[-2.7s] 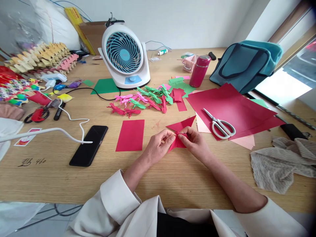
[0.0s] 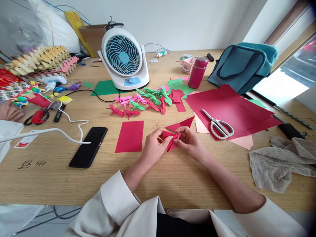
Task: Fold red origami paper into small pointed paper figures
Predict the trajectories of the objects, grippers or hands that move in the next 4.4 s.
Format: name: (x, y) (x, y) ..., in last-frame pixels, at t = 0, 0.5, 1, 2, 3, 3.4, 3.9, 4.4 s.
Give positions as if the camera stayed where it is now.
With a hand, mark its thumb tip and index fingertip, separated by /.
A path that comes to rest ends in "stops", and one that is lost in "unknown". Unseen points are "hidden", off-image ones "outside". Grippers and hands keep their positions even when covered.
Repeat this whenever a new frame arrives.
folded red origami paper: (172, 139) (172, 140) (172, 142) (175, 146) (175, 151) (176, 153) (178, 155) (173, 149)
left hand: (171, 137)/(170, 137) (171, 138)/(168, 141) (171, 138)/(171, 136) (176, 141)/(178, 136) (172, 141)/(181, 141) (173, 144)/(173, 143) (171, 138)/(170, 144) (171, 134)/(177, 135)
right hand: (173, 140)/(177, 134) (175, 139)/(176, 140) (173, 140)/(175, 141) (174, 141)/(178, 143) (175, 145)/(175, 146) (174, 147)/(176, 148) (173, 146)/(174, 149) (173, 141)/(176, 144)

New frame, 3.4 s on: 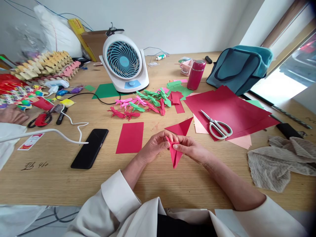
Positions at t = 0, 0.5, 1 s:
left hand: (171, 144)/(172, 143) (169, 138)/(169, 144) (170, 134)/(176, 136)

